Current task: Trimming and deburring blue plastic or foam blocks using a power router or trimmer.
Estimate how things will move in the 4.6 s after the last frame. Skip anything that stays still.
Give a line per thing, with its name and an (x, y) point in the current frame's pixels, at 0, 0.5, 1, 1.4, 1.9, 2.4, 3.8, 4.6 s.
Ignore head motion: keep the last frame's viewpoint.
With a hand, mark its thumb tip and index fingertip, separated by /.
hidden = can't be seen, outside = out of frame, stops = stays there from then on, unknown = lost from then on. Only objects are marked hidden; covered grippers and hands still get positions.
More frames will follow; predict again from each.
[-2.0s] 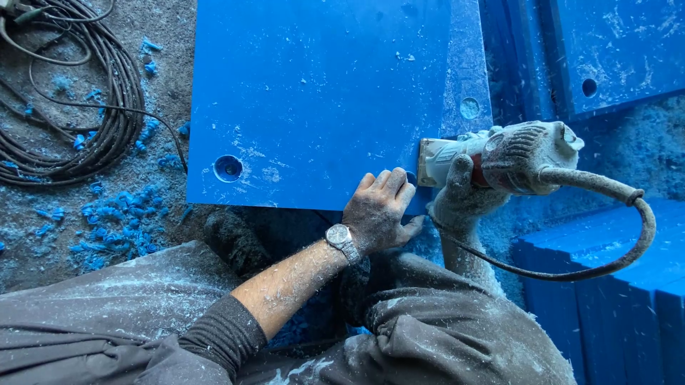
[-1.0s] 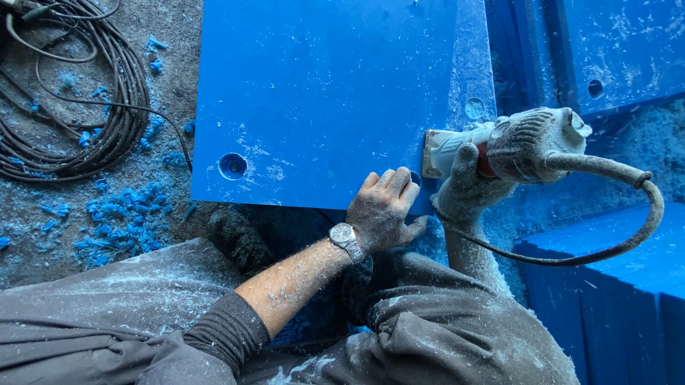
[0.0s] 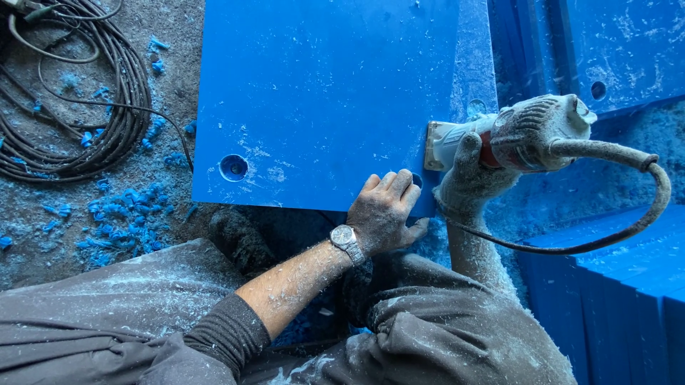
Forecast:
corded trim router: (514, 137) (516, 131) (517, 123) (520, 117) (512, 166) (512, 131) (521, 107) (522, 97)
left hand: (425, 225)/(409, 193) (425, 224)/(410, 193) (425, 226)/(409, 194) (424, 225)/(410, 193) (419, 226)/(409, 195) (424, 222)/(407, 193) (439, 215)/(416, 196) (440, 217)/(416, 197)
right hand: (471, 138)/(510, 122) (474, 132)/(516, 120) (474, 126)/(513, 113) (475, 122)/(514, 111) (468, 170)/(509, 146) (470, 134)/(505, 119) (476, 109)/(512, 99) (477, 102)/(515, 93)

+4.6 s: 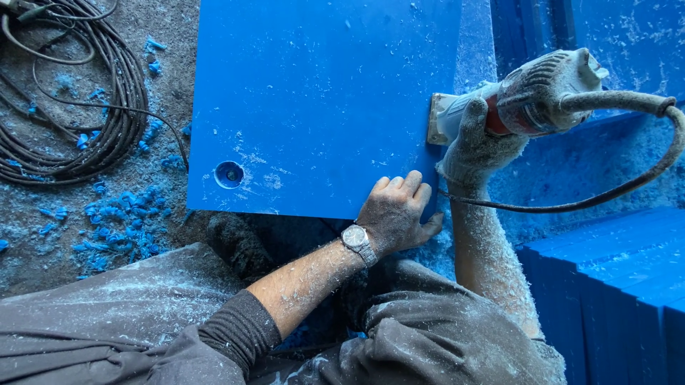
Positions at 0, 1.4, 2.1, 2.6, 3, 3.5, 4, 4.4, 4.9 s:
corded trim router: (521, 101) (523, 83) (524, 75) (524, 70) (525, 65) (527, 63) (527, 57) (528, 53) (531, 49)
right hand: (476, 105)/(514, 97) (478, 90)/(522, 82) (478, 83)/(523, 74) (480, 79)/(530, 70) (479, 76)/(529, 67) (482, 73)/(536, 64) (482, 67)/(539, 56) (483, 60)/(536, 51) (486, 56)/(544, 48)

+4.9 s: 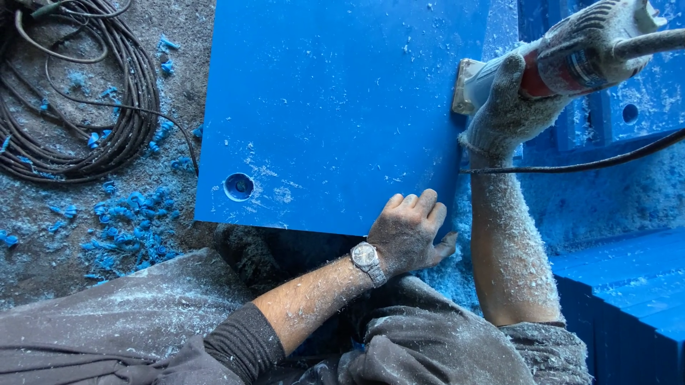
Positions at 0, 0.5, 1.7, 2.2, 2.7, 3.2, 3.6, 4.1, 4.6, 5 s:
corded trim router: (558, 60) (561, 53) (566, 45) (569, 41) (573, 38) (574, 31) (578, 27) (549, 99) (527, 147) (538, 135)
blue plastic panel with four corner holes: (338, 96) (338, 96) (341, 97) (340, 97) (341, 98) (340, 98) (341, 97) (335, 107) (321, 130) (324, 120)
left hand: (453, 241)/(430, 219) (455, 241)/(430, 220) (457, 245)/(431, 220) (456, 246)/(432, 222) (457, 248)/(432, 222) (456, 248)/(431, 225) (456, 251)/(430, 228) (430, 283)/(415, 257) (425, 194)/(399, 182) (425, 49)/(424, 5)
right hand: (510, 66)/(570, 60) (513, 61)/(578, 52) (523, 51)/(592, 43) (526, 45)/(594, 35) (530, 40)/(599, 32) (532, 32)/(598, 24) (532, 28)/(598, 21) (512, 101)/(540, 86) (485, 151)/(528, 125) (495, 140)/(542, 116)

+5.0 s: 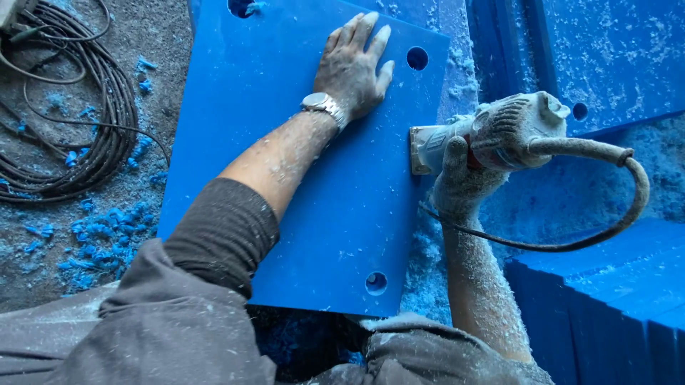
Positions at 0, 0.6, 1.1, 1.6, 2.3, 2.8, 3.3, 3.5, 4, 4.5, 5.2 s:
corded trim router: (495, 136) (499, 128) (493, 133) (482, 151) (482, 143) (485, 136) (486, 128) (488, 125) (492, 115) (493, 109) (501, 98)
blue plastic panel with four corner holes: (303, 135) (301, 136) (301, 171) (299, 188) stops
left hand: (391, 65)/(386, 28) (397, 36)/(395, 6) (395, 47)/(393, 17) (392, 73)/(388, 44) (393, 74)/(387, 43) stops
right hand: (456, 142)/(498, 118) (461, 132)/(494, 107) (452, 134)/(477, 120) (442, 157)/(477, 145) (443, 151)/(484, 137) (445, 143)/(490, 129) (447, 135)/(497, 120) (446, 130)/(495, 118) (448, 124)/(497, 109) (450, 116)/(496, 103) (458, 103)/(509, 89)

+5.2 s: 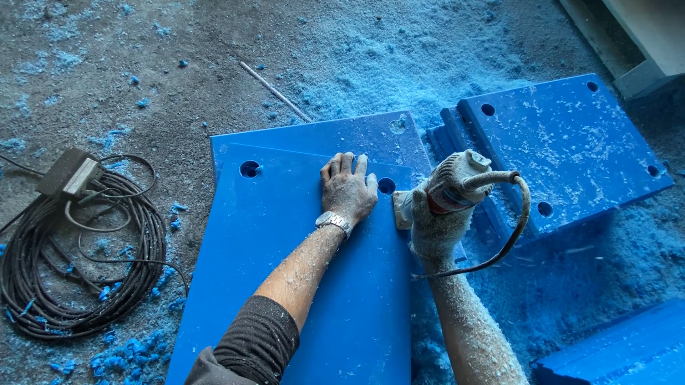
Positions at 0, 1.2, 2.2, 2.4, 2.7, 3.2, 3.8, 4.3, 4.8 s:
corded trim router: (447, 187) (446, 195) (446, 181) (446, 180) (446, 177) (444, 173) (445, 167) (445, 160) (444, 155)
right hand: (417, 195)/(452, 180) (417, 201)/(448, 187) (416, 189)/(447, 175) (415, 187)/(449, 173) (414, 186)/(449, 171) (413, 180)/(450, 165) (415, 174)/(452, 160) (413, 169)/(453, 154) (412, 163)/(453, 146)

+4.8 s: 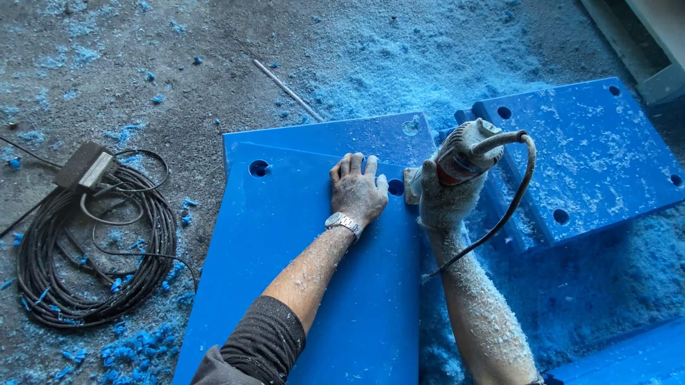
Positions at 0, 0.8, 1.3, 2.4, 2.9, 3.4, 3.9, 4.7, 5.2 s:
corded trim router: (458, 157) (458, 146) (459, 139) (465, 127) (468, 209) (459, 173) (453, 120) (520, 342) hidden
blue plastic panel with four corner holes: (308, 274) (309, 272) (310, 271) (313, 272) (312, 275) (307, 272) (309, 272) (282, 283) (287, 240)
left hand: (382, 178)/(372, 155) (383, 177)/(372, 155) (383, 176)/(372, 153) (384, 176)/(373, 154) (381, 177)/(372, 156) (379, 176)/(370, 154) (383, 179)/(372, 155) (413, 291)/(410, 232) (367, 358)/(398, 317)
right hand: (425, 165)/(468, 148) (425, 154)/(466, 139) (424, 147)/(466, 132) (434, 130)/(473, 120) (435, 213)/(466, 198) (428, 177)/(464, 166) (422, 126)/(458, 114) (490, 330)/(522, 314) unknown

